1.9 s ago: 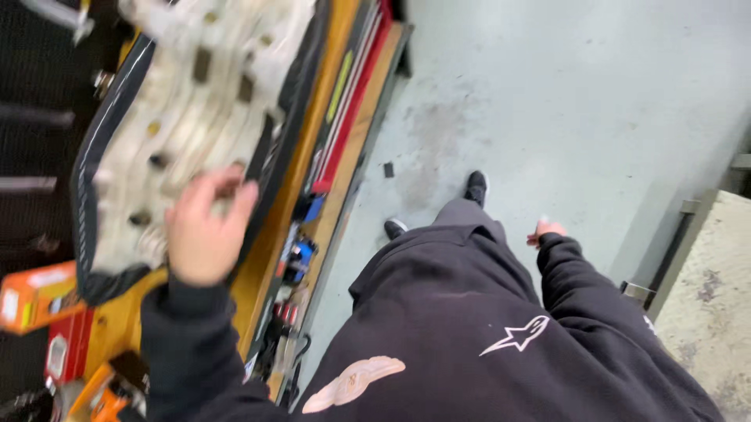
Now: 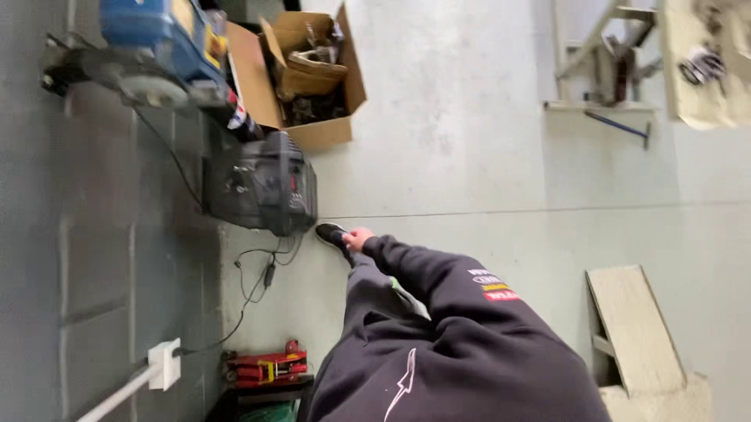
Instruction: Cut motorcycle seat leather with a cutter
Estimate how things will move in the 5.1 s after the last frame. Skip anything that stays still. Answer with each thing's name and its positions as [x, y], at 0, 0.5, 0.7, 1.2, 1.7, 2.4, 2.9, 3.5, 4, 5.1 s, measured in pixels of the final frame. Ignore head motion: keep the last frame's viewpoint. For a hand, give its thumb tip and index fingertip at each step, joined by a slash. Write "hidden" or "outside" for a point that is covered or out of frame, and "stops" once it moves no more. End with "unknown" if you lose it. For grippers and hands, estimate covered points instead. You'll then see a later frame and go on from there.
dark metal cutter blade: hidden hidden hidden [333, 410] outside hidden hidden outside outside outside
right hand: [341, 235]/[343, 241] [318, 168]/[325, 178] [319, 161]/[322, 172] [308, 174]/[310, 173] [305, 178]/[304, 170] [304, 184]/[304, 176] [301, 344]/[306, 343] outside outside outside

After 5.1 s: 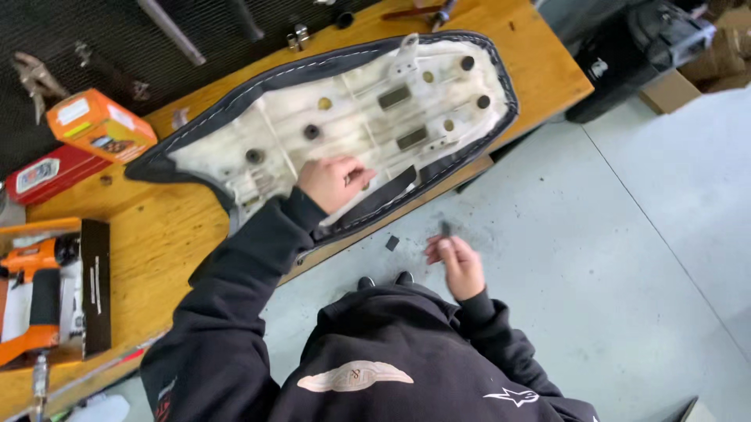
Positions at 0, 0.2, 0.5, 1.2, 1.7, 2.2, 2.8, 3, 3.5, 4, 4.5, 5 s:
motorcycle seat with white base and black leather cover: [340, 127] [340, 127] [340, 127] [349, 168] [354, 166] [348, 162] [335, 172] [335, 173] [327, 165] [326, 164] [328, 167] [328, 170]
dark metal cutter blade: [446, 231] [416, 236] [379, 233] [367, 277] [364, 311] [364, 299] [355, 275] [354, 278] [352, 277] stops
left hand: [372, 177]/[362, 178] [381, 172]/[369, 174] [386, 163]/[367, 174] [351, 264]/[358, 239] [349, 275]/[360, 237] [352, 256]/[346, 249] [348, 267]/[350, 256] [349, 265]/[351, 259] [346, 259]/[345, 256] stops
right hand: [442, 242]/[430, 244] [423, 252]/[414, 257] [377, 238]/[372, 236] [361, 285]/[353, 272] [356, 317]/[345, 314] [366, 309]/[366, 306] [358, 283]/[357, 272] [358, 287]/[357, 275] [352, 279]/[354, 273] [356, 280]/[353, 270] stops

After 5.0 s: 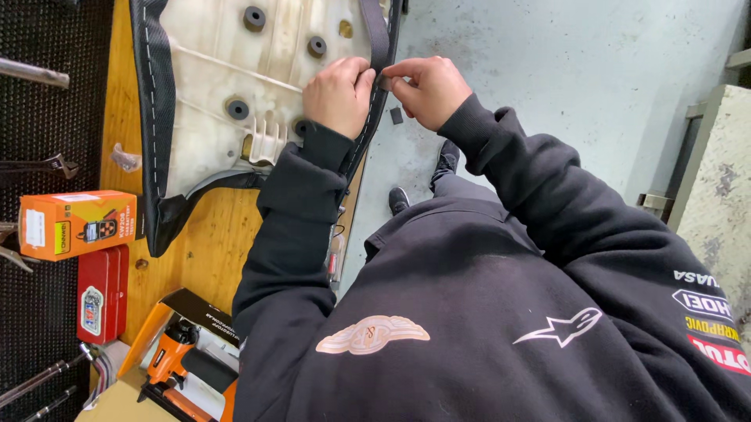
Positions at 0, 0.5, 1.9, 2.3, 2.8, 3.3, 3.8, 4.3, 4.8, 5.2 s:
motorcycle seat with white base and black leather cover: [264, 54] [265, 54] [263, 60] [263, 61] [264, 64] [281, 58] [266, 63] stops
dark metal cutter blade: [386, 83] [385, 87] [378, 100] [377, 104] [378, 109] [388, 113] [383, 112] stops
left hand: [370, 72]/[366, 74] [371, 72]/[368, 72] [369, 68]/[367, 71] [369, 66]/[366, 67] [369, 65]/[367, 69] [380, 106]/[372, 101] [360, 110]/[360, 112] [362, 105]/[363, 101] [365, 106]/[364, 101] [365, 108]/[366, 107]
right hand: [398, 80]/[382, 80] [393, 83]/[379, 84] [390, 98]/[372, 97] [390, 103]/[373, 100] [389, 109]/[373, 104] [392, 112]/[381, 112] stops

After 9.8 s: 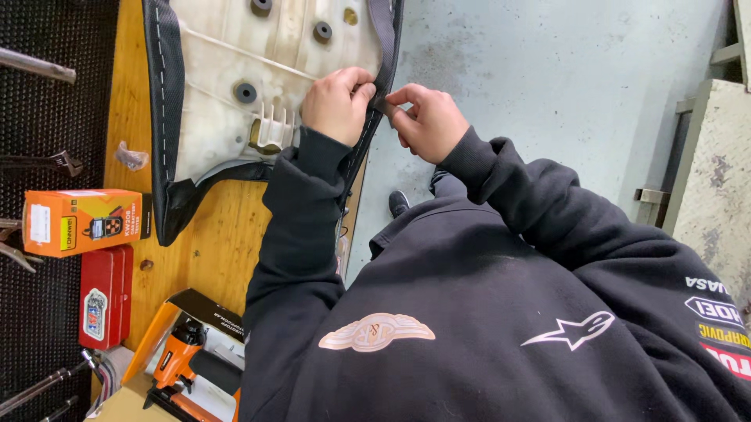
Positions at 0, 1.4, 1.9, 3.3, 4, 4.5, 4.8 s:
motorcycle seat with white base and black leather cover: [270, 50] [270, 53] [272, 60] [268, 69] stops
dark metal cutter blade: [385, 107] [377, 116] [381, 118] [372, 123] [369, 128] stops
left hand: [369, 89]/[371, 82] [368, 90]/[365, 88] [362, 115]/[358, 118] [361, 104]/[357, 110] stops
right hand: [388, 109]/[386, 109] [390, 120]/[378, 118] [385, 118]/[381, 111] [371, 126]/[370, 130] [376, 133]/[365, 129] [368, 136]/[362, 137] [373, 137]/[364, 137]

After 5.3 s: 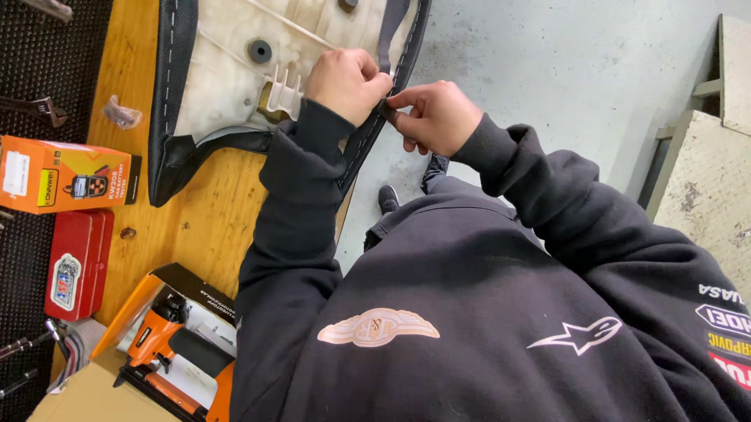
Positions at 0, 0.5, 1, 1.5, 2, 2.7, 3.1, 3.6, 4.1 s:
dark metal cutter blade: [387, 113] [389, 113] [387, 112] [393, 113] [386, 117] [378, 124] [376, 129] [373, 130] [372, 135]
right hand: [389, 116]/[382, 114] [392, 119]/[384, 113] [398, 119]/[384, 111] [392, 117]/[390, 118] [395, 125]/[382, 118] [385, 130]/[374, 124] [381, 135]/[371, 128] [378, 137]/[369, 129] [377, 141]/[366, 133]

